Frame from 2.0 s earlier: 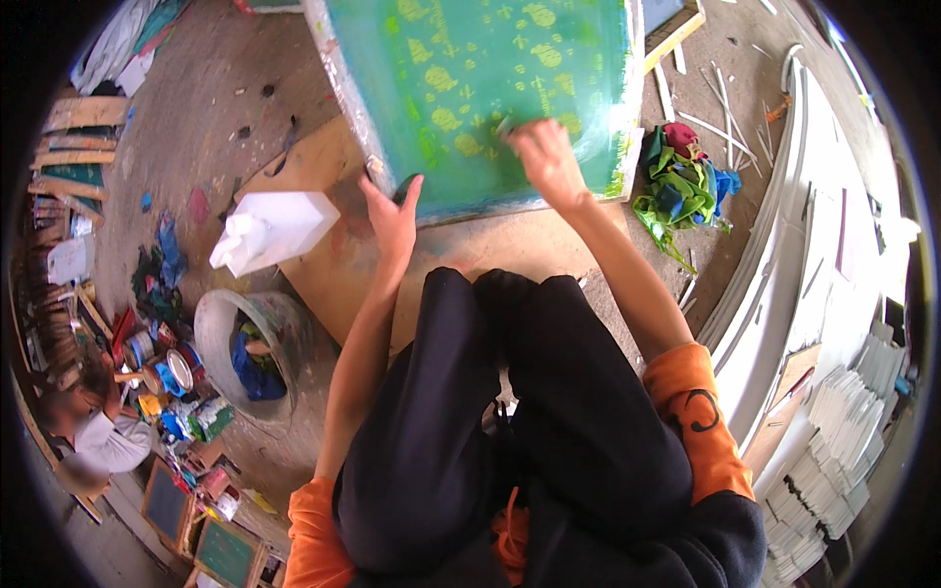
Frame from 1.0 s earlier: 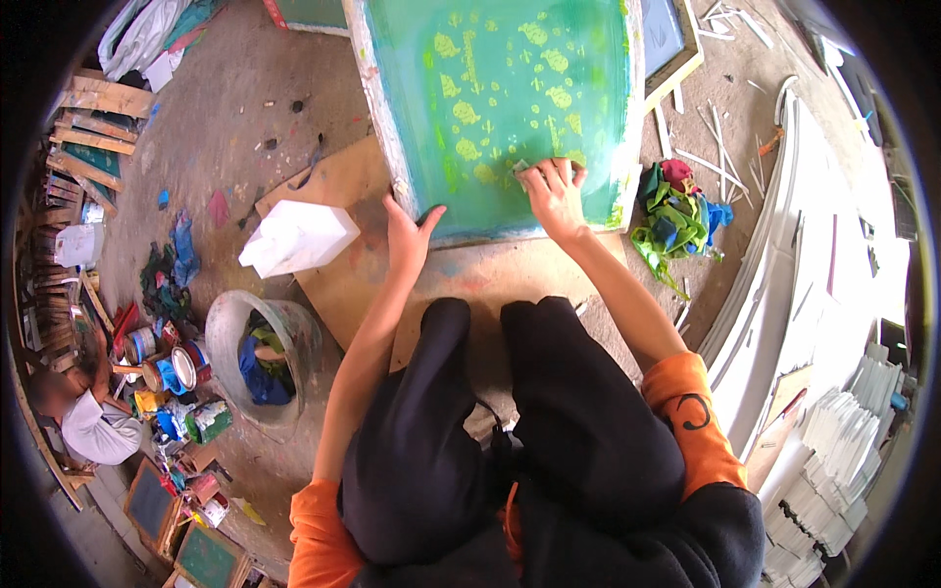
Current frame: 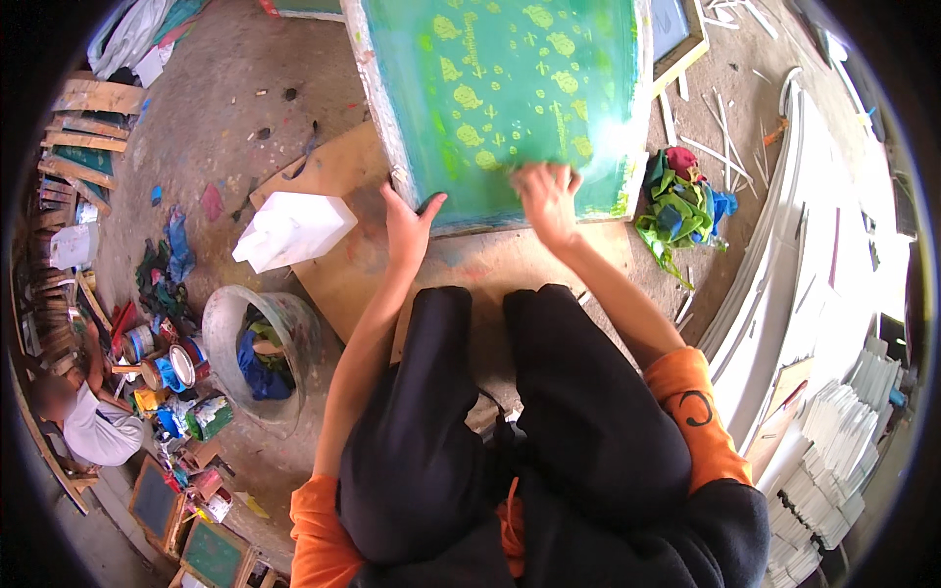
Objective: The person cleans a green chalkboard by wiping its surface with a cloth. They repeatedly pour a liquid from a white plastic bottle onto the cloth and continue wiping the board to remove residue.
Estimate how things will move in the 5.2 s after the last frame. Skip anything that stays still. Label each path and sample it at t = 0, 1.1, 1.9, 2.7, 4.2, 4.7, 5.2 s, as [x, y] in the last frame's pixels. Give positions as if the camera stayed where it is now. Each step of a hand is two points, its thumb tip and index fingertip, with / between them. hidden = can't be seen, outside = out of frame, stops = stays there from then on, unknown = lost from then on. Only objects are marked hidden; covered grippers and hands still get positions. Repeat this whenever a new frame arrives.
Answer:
small green-stained rag: [525, 176] [507, 186] [564, 168] [572, 184] [639, 127] [559, 88] [625, 120]
left hand: [443, 192]/[395, 174] [449, 194]/[399, 174] [440, 189]/[392, 176] [442, 182]/[382, 167] [437, 182]/[384, 163] [442, 183]/[388, 165] [422, 168]/[374, 156]
right hand: [520, 178]/[516, 168] [505, 187]/[506, 183] [545, 174]/[552, 171] [563, 187]/[569, 180] [620, 126]/[628, 124] [560, 101]/[564, 95] [618, 127]/[628, 121]

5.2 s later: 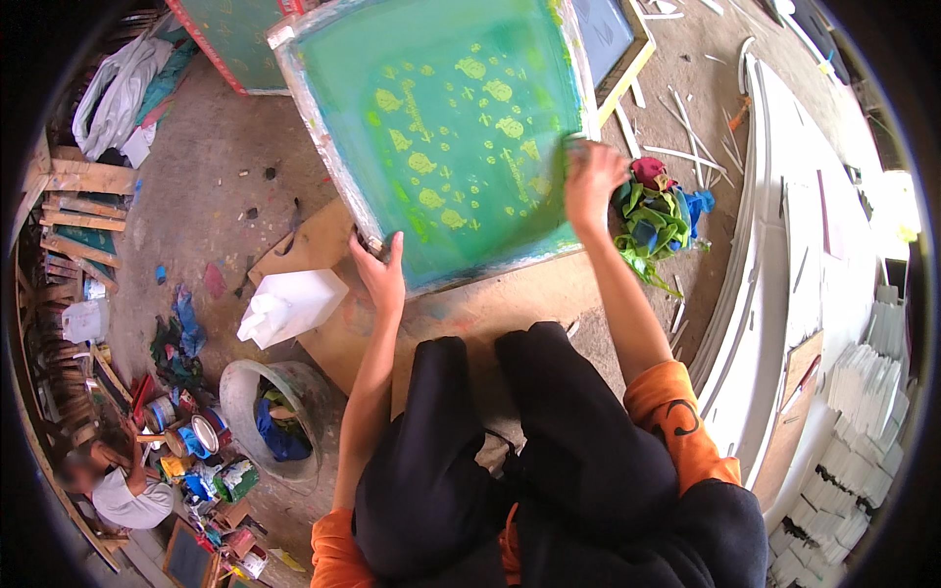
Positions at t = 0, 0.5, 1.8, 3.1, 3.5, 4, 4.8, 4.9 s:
small green-stained rag: [578, 148] [620, 203] [550, 243] stops
pale pink cloth: hidden hidden hidden [230, 443] [175, 422] [189, 437] [198, 428] [200, 390]
left hand: [397, 234]/[353, 228] [429, 231]/[383, 204] [286, 415]/[275, 406] [203, 448]/[207, 439] [139, 445]/[138, 424] [156, 450]/[157, 435] [170, 427]/[166, 409] [167, 395]/[162, 365]
right hand: [575, 156]/[583, 147] [624, 197]/[628, 190] [295, 391]/[296, 386] [219, 435]/[211, 398] [164, 404]/[166, 378] [185, 419]/[182, 395] [172, 426]/[181, 400] [178, 398]/[188, 354]

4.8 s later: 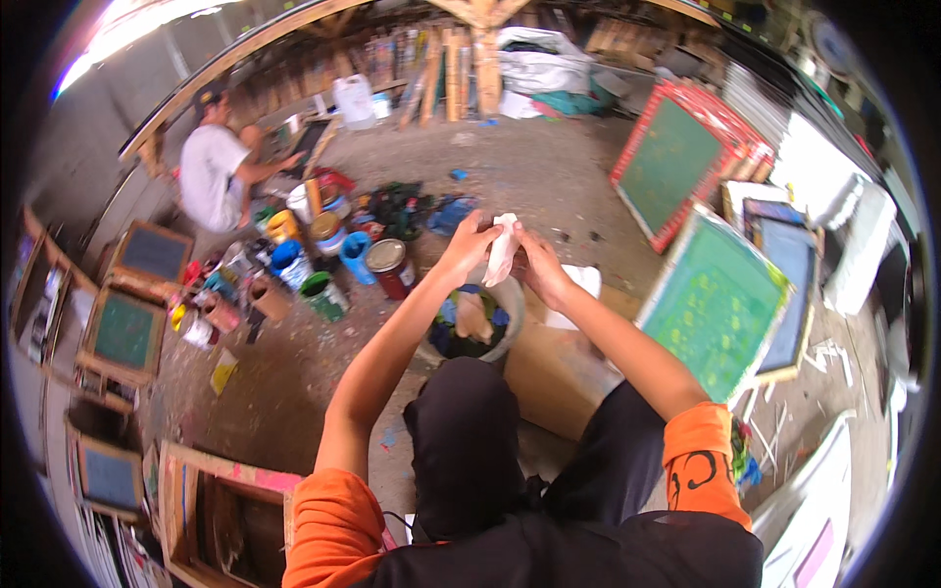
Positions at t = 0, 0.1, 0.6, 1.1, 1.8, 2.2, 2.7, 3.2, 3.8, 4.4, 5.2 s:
pale pink cloth: [501, 250] [562, 249] [720, 325] [714, 286] [716, 275] [689, 284] [714, 277] [704, 306] [701, 303] [688, 315] [694, 338]
left hand: [503, 224]/[500, 218] [568, 225]/[561, 216] [724, 292]/[717, 287] [657, 288]/[644, 275] [658, 292]/[645, 276] [661, 290]/[648, 276] [659, 290]/[646, 276] [664, 297]/[645, 276] [668, 298]/[651, 276] [662, 305]/[646, 282] [648, 325]/[634, 302]
right hand: [517, 227]/[506, 231] [570, 235]/[567, 234] [729, 308]/[728, 313] [720, 287]/[720, 279] [712, 284]/[716, 271] [692, 293]/[692, 284] [713, 285]/[712, 278] [705, 310]/[706, 305] [702, 318]/[701, 302] [688, 333]/[689, 311] [695, 354]/[697, 332]

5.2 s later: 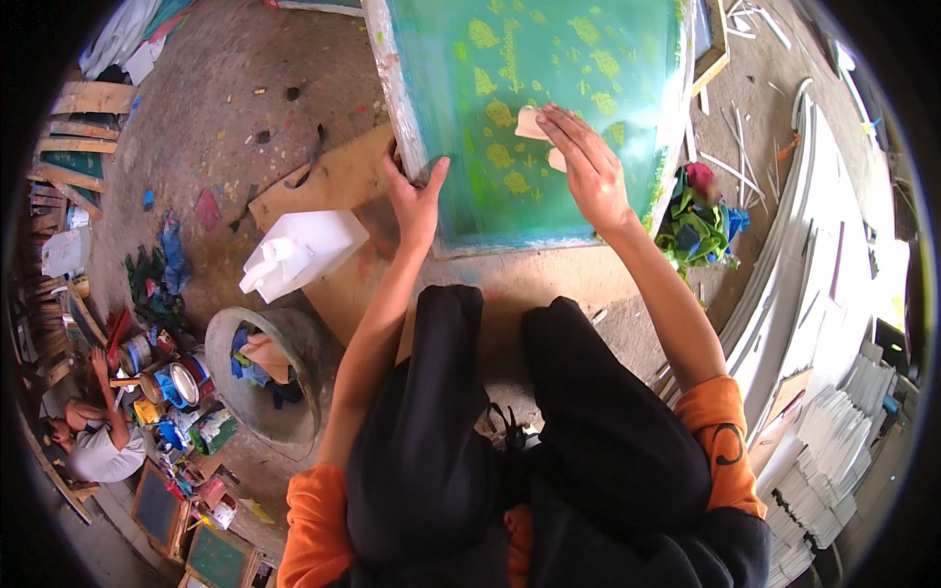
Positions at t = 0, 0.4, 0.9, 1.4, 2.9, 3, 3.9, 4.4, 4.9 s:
green screen board with wooden frame: [537, 88] [536, 86] [521, 82] [513, 93] [536, 87] [541, 93] [694, 68] [737, 120] [827, 65]
small green-stained rag: [608, 226] [608, 226] [609, 207] [657, 246] stops
pale pink cloth: [540, 132] [555, 213] [631, 212] [701, 198] [687, 190] [691, 187] hidden hidden hidden
left hand: [446, 159]/[400, 139] [436, 142]/[387, 127] [424, 125]/[372, 115] [408, 143]/[385, 136] [391, 59]/[387, 68] [396, 57]/[390, 67] [697, 76]/[681, 65] [590, 78]/[549, 4] unknown
right hand: [560, 153]/[537, 124] [568, 237]/[553, 220] [597, 204]/[616, 191] [691, 204]/[704, 193] [713, 183]/[704, 154] [719, 182]/[709, 153] [723, 85]/[804, 86] [846, 166]/[870, 162] unknown

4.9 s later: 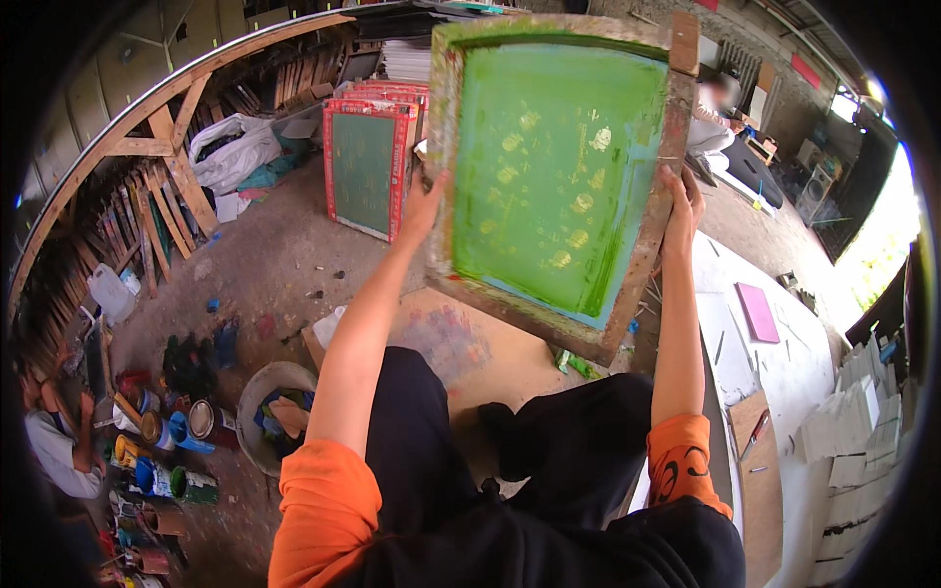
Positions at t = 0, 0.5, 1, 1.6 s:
green screen board with wooden frame: [551, 179] [499, 162] [476, 225] [462, 266]
left hand: [448, 170]/[423, 161] [381, 161]/[366, 165] [402, 219]/[390, 224] [401, 257]/[391, 265]
right hand: [669, 169]/[664, 161] [640, 154]/[636, 149] [568, 218]/[564, 218] [539, 245]/[535, 244]

